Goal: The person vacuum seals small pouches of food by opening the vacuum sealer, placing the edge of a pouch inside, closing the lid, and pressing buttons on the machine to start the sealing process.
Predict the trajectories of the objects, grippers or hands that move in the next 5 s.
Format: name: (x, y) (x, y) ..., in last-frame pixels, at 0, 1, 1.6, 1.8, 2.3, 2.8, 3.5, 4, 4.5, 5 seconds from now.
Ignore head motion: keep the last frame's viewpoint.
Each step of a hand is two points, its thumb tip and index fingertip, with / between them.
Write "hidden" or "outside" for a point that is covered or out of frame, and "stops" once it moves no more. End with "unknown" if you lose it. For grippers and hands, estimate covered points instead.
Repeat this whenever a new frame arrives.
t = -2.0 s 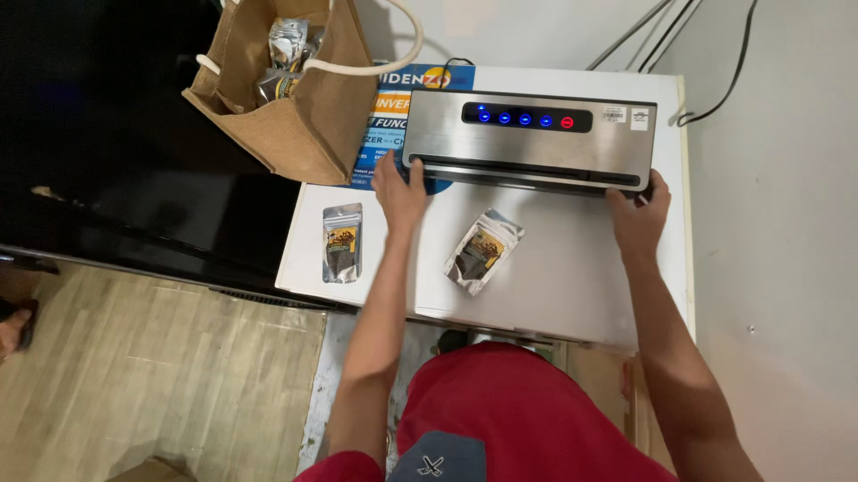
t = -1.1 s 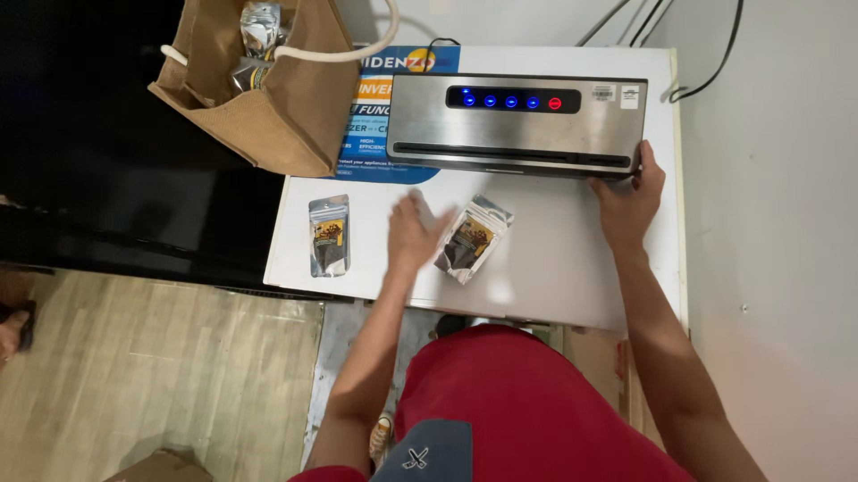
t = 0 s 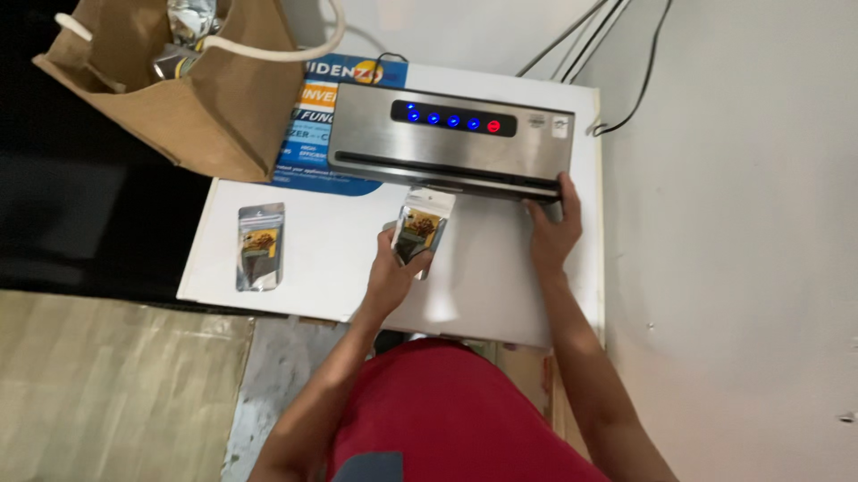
silver food pouch with yellow label: (420, 230) (426, 210) (419, 209) (419, 210) (414, 210) (415, 214) stops
left hand: (427, 252)/(401, 234) (425, 235)/(408, 222) stops
right hand: (525, 198)/(565, 174) (545, 168)/(592, 152) (576, 128)/(596, 104) (574, 140)/(591, 118) (563, 162)/(583, 142) (543, 191)/(561, 179) (538, 199)/(552, 191) (541, 200)/(550, 191) (568, 122)/(573, 119) (561, 125)/(563, 123)

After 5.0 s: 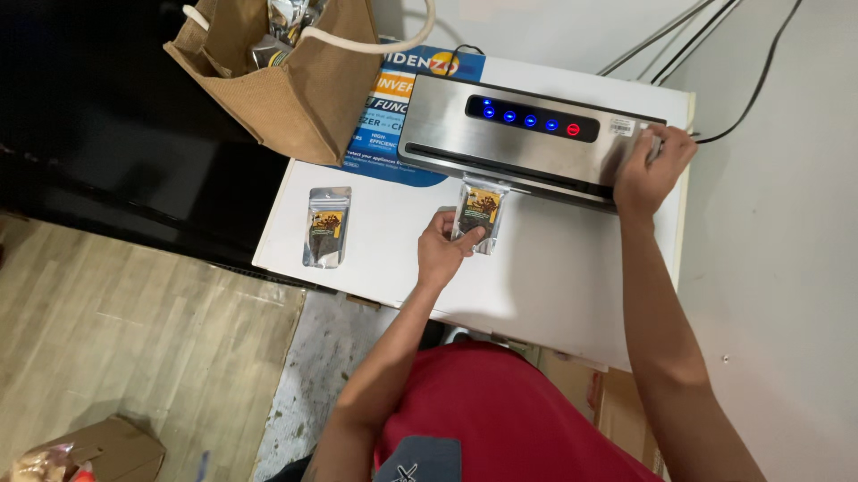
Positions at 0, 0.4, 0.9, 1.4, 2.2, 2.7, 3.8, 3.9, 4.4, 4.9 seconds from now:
left hand: (483, 230)/(463, 219) (485, 229)/(467, 218) (482, 229)/(465, 218) (485, 228)/(466, 219) (482, 230)/(464, 220) (485, 229)/(467, 221) (471, 245)/(449, 222) (463, 246)/(450, 234) (407, 158)/(383, 156) (416, 145)/(398, 135)
right hand: (647, 131)/(650, 130) (650, 128)/(651, 129) (658, 132)/(649, 133) (552, 117)/(539, 125) (360, 170)/(395, 162) (390, 141)/(403, 143) (612, 199)/(659, 188) (611, 200)/(659, 187) (633, 194)/(653, 183) (599, 183)/(653, 180)

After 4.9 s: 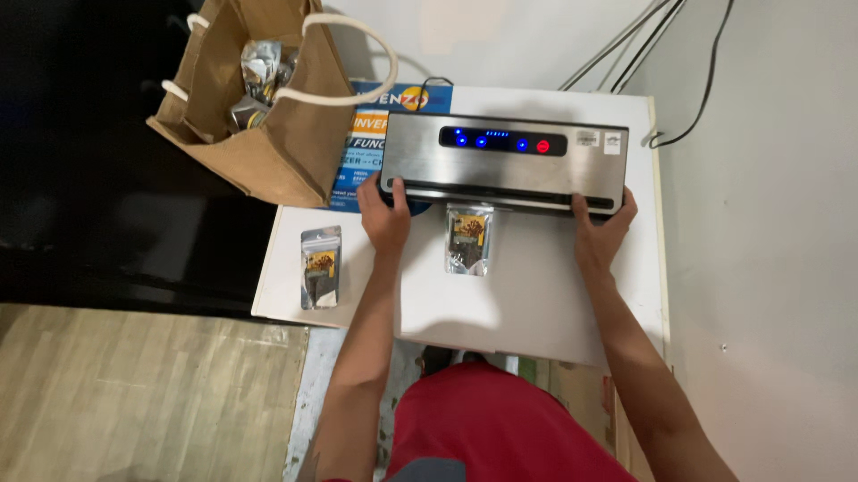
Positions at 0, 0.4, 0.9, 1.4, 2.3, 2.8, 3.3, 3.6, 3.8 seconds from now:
right hand: (574, 196)/(625, 188) (609, 195)/(624, 188) (579, 190)/(629, 184) (592, 192)/(619, 189) stops

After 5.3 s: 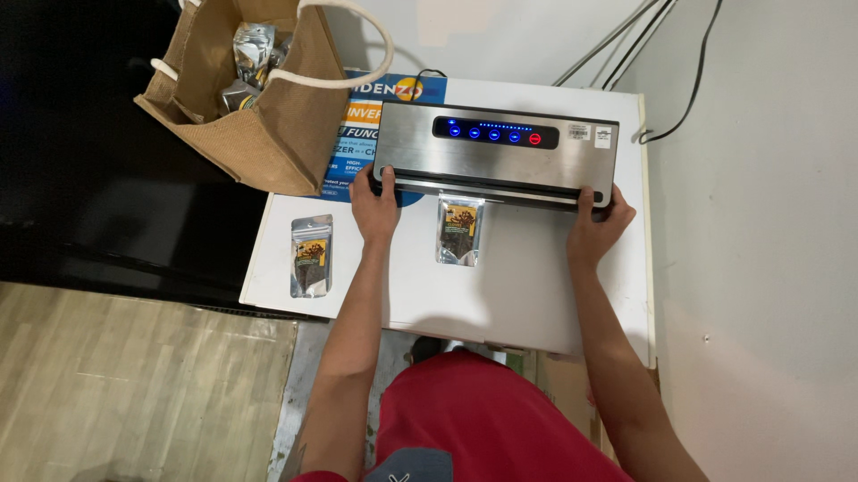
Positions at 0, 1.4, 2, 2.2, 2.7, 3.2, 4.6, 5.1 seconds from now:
silver food pouch with yellow label: (459, 230) (459, 230) (459, 230) (459, 230) (459, 224) (460, 224) (438, 214) (402, 217)
left hand: (389, 166)/(373, 164) (389, 168)/(372, 166) (381, 165)/(373, 166) (388, 183)/(366, 183) (494, 250)/(438, 208) (479, 249)/(438, 208) (461, 242)/(416, 213) (429, 241)/(383, 220)
right hand: (585, 187)/(609, 185) (584, 189)/(613, 190) (587, 189)/(614, 191) (580, 191)/(615, 189) (538, 207)/(607, 178) (538, 205)/(608, 177) (603, 66)/(668, 44) (619, 83)/(677, 55)

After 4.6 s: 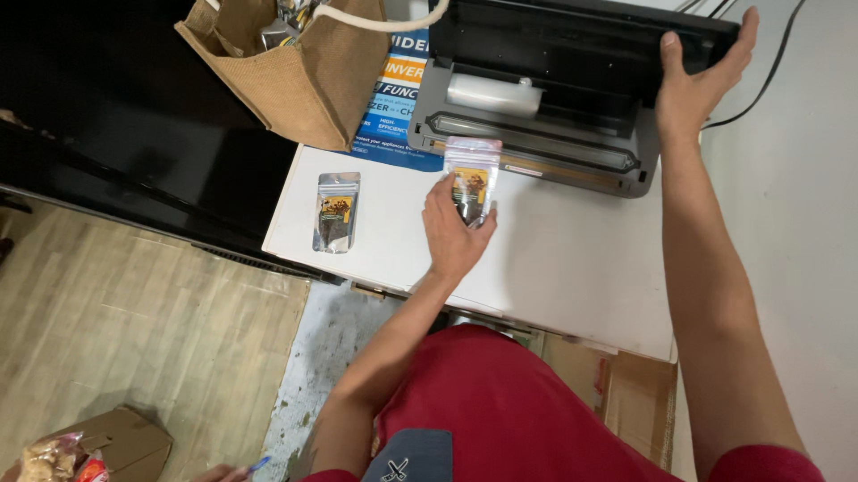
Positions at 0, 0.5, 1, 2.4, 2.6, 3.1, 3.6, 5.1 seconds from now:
stainless steel vacuum sealer: (543, 107) (544, 109) (551, 107) (479, 126) (471, 123) (472, 122) (473, 123) (469, 132)
silver food pouch with yellow label: (471, 181) (434, 182) (422, 206) (398, 202) (391, 201) (392, 203) (487, 192) (653, 178)
silver food pouch with yellow label: (337, 213) (337, 213) (337, 213) (337, 213) (337, 213) (337, 213) (337, 213) (470, 234)
left hand: (493, 210)/(450, 175) (460, 207)/(415, 180) (448, 232)/(406, 209) (427, 231)/(389, 210) (417, 230)/(375, 203) (420, 221)/(374, 201) (510, 203)/(463, 203) (480, 241)/(471, 246)
right hand: (673, 33)/(753, 12) (687, 56)/(761, 26) (629, 129)/(687, 116) (576, 113)/(595, 79) (560, 113)/(578, 83) (562, 115)/(580, 89) (484, 235)/(482, 197) (578, 23)/(566, 5)

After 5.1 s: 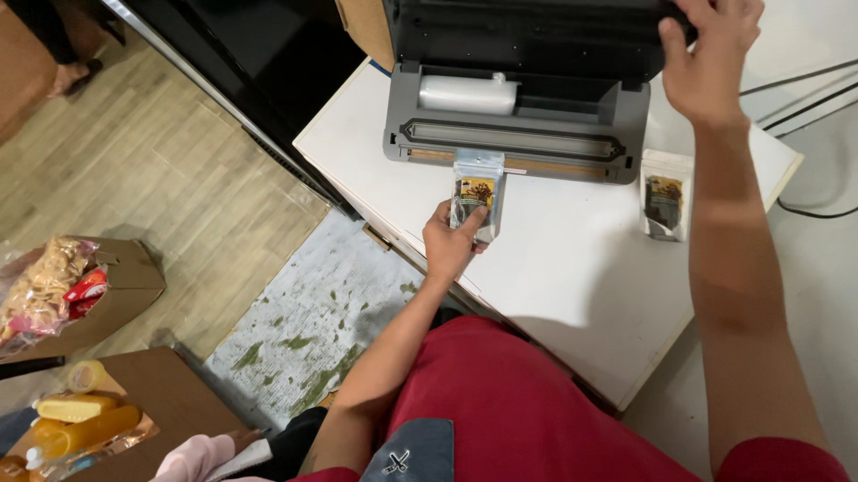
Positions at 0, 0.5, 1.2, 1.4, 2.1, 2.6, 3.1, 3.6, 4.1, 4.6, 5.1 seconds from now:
stainless steel vacuum sealer: (519, 100) (516, 116) (519, 121) (519, 122) (517, 122) (519, 122) (518, 122) stops
left hand: (483, 207)/(474, 209) (479, 208)/(472, 212) (478, 209)/(468, 205) (477, 209)/(468, 205) (477, 209)/(471, 210) (478, 210)/(469, 207) (467, 209)/(457, 201) (465, 206)/(450, 196) (390, 146)/(381, 150) (390, 145)/(386, 144) (389, 140)/(366, 144)
right hand: (670, 22)/outside (632, 115)/(647, 90) (594, 178)/(603, 166) (590, 181)/(600, 170) (648, 99)/(651, 89) (649, 107)/(660, 89) (513, 187)/(513, 184) (486, 176)/(486, 177) stops

